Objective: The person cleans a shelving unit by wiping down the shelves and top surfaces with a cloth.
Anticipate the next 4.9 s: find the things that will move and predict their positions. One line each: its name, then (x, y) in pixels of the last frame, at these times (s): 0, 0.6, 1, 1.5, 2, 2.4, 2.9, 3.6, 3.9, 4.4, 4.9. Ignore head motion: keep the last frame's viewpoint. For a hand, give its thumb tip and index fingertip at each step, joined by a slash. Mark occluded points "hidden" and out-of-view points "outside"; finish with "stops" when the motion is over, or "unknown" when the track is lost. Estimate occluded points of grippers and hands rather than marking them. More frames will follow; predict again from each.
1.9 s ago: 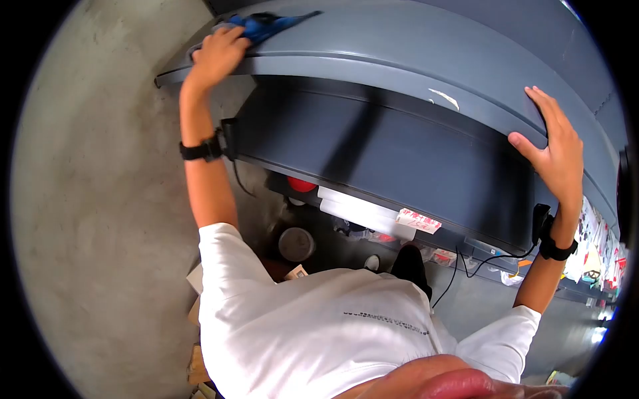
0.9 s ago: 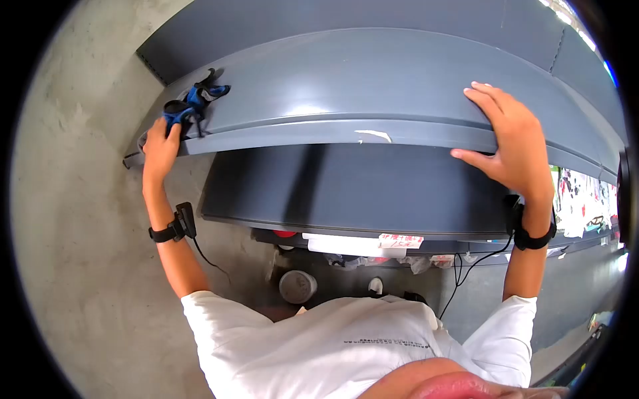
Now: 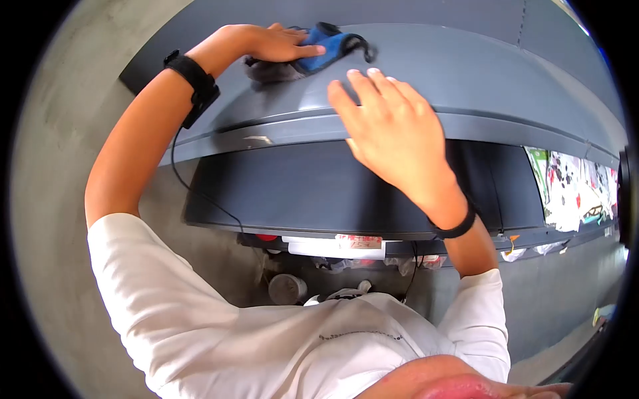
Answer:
blue and gray cleaning cloth: (310, 55) (225, 70) (144, 128) (212, 76) (153, 107) (162, 104) (131, 148) (127, 161) (132, 151) (231, 110) (506, 63)
left hand: (318, 55)/(297, 36) (228, 73)/(212, 67) (158, 113)/(148, 124) (210, 75)/(202, 71) (153, 109)/(141, 121) (170, 95)/(161, 102) (130, 144)/(122, 156) (123, 155)/(120, 163) (124, 150)/(125, 147) (215, 95)/(201, 130) (493, 90)/(466, 75)
right hand: (347, 110)/(343, 91) (355, 106)/(343, 92) (374, 121)/(338, 91) (377, 119)/(344, 86) (364, 119)/(347, 90) (362, 125)/(352, 91) (364, 132)/(357, 96) (372, 117)/(331, 79) (327, 85)/(280, 56) (281, 167)/(249, 116) (501, 143)/(528, 104)

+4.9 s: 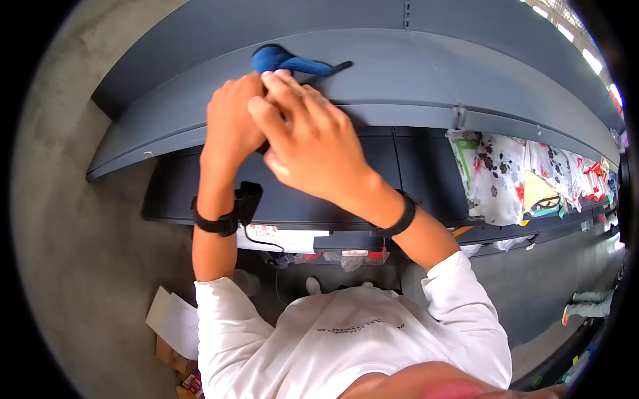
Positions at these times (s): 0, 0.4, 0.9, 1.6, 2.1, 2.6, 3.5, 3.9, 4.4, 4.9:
blue and gray cleaning cloth: (282, 65) (350, 78) (373, 68) (186, 90) (431, 68) (460, 66) (529, 88) (529, 86) (511, 92) (550, 103)
left hand: (281, 92)/(263, 86) (236, 54)/(241, 30) (142, 101)/(146, 89) (152, 104)/(157, 98) (158, 103)/(161, 98) (154, 108)/(157, 93) (149, 110)/(152, 100) (392, 114)/(388, 83) (392, 119)/(390, 84) (387, 121)/(387, 88)
right hand: (271, 137)/(255, 101) (306, 123)/(297, 76) (382, 69)/(398, 63) (168, 135)/(172, 112) (441, 73)/(461, 71) (475, 70)/(481, 60) (535, 92)/(538, 92) (538, 90)/(541, 91) (530, 107)/(527, 106) (559, 106)/(561, 108)

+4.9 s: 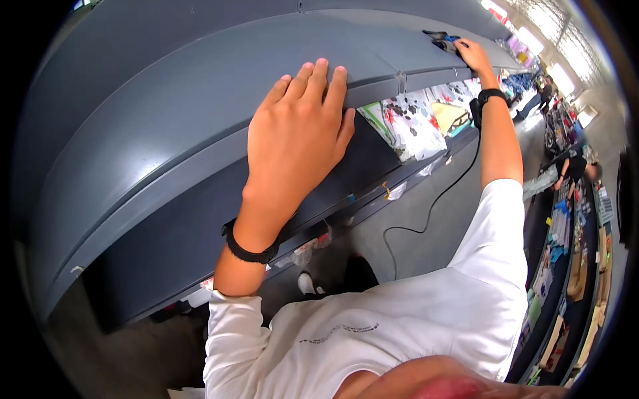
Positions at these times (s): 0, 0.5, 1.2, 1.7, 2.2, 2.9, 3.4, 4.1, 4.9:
blue and gray cleaning cloth: (445, 42) (429, 44) (459, 42) (403, 45) (324, 22) (447, 43) (448, 55) (456, 53) (462, 46)
left hand: (347, 106)/(338, 72) (425, 75)/(418, 47) (409, 63)/(395, 47) (202, 106)/(177, 90) (196, 123)/(178, 90) (175, 144)/(169, 122) (181, 125)/(176, 101) (409, 66)/(395, 56) (470, 52)/(447, 42)
right hand: (456, 43)/(457, 43) (432, 47)/(432, 41) (466, 47)/(463, 43) (410, 51)/(397, 43) (361, 24)/(330, 20) (456, 48)/(433, 35) (474, 65)/(460, 52) (470, 54)/(463, 51) (472, 51)/(465, 45)

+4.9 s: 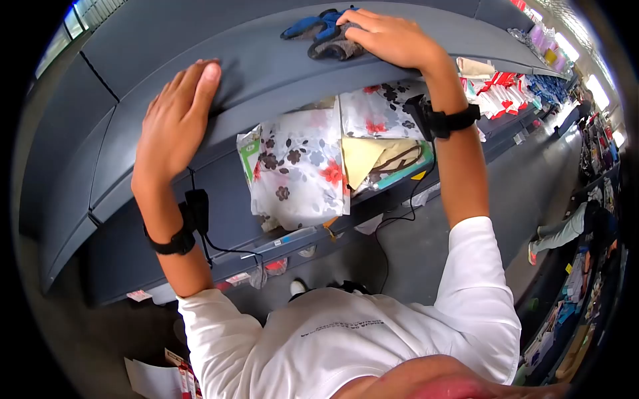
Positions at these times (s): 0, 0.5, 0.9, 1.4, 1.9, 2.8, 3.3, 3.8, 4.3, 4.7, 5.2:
blue and gray cleaning cloth: (327, 35) (346, 34) (291, 40) (344, 31) (394, 27) (430, 21) (437, 29) (462, 41) (484, 40) (399, 22) (240, 40)
left hand: (216, 74)/(210, 69) (244, 128)/(240, 73) (222, 137)/(240, 88) (284, 114)/(268, 60) (413, 53)/(386, 38) (437, 52)/(409, 21) (443, 64)/(417, 23) (447, 66)/(417, 30) (285, 86)/(278, 66) (166, 111)/(156, 114) (155, 122)/(153, 120)
right hand: (352, 35)/(345, 29) (382, 29)/(373, 27) (304, 45)/(295, 40) (370, 37)/(345, 26) (420, 39)/(397, 28) (441, 28)/(426, 19) (481, 49)/(459, 41) (479, 47)/(470, 49) (504, 47)/(498, 45) (403, 29)/(385, 18) (233, 31)/(221, 33)

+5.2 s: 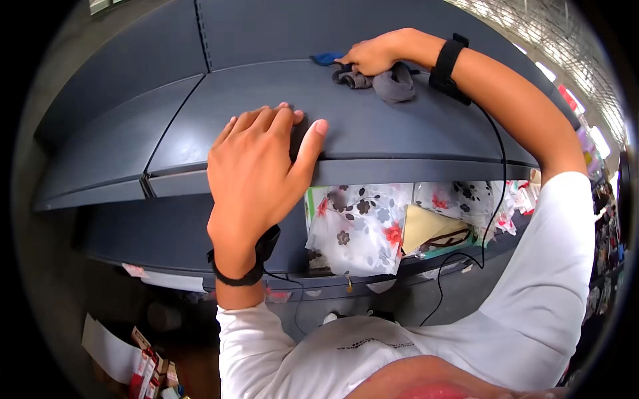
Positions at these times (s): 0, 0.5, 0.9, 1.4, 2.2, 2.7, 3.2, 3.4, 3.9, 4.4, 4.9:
blue and gray cleaning cloth: (364, 76) (495, 107) (409, 85) (513, 113) (537, 129) (552, 138) (556, 146) (554, 145) (561, 148) (505, 104) (535, 117)
left hand: (309, 122)/(290, 116) (302, 123)/(294, 115) (297, 111)/(288, 115) (260, 106)/(260, 111) (552, 169)/(543, 151) (547, 166)/(545, 147) (552, 163)/(538, 144) (552, 161)/(536, 146) (549, 170)/(543, 146) stops
right hand: (365, 65)/(346, 59) (485, 96)/(469, 88) (438, 86)/(417, 87) (520, 120)/(516, 113) (546, 138)/(539, 131) (553, 147)/(546, 138) (563, 156)/(559, 149) (561, 153)/(559, 146) (557, 147)/(554, 138) (510, 114)/(499, 106) (537, 122)/(532, 116)

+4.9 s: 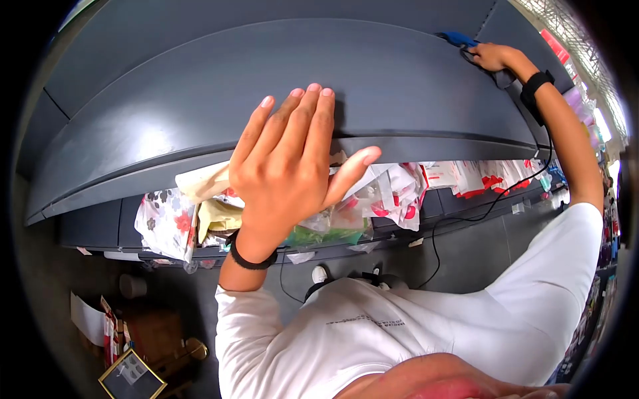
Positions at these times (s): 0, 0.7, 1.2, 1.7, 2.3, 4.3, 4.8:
blue and gray cleaning cloth: (471, 50) (486, 70) (466, 59) (524, 93) (554, 132) hidden hidden
right hand: (473, 57)/(468, 49) (488, 71)/(481, 69) (485, 80)/(473, 65) (531, 110)/(528, 101) (556, 139)/(556, 131) unknown

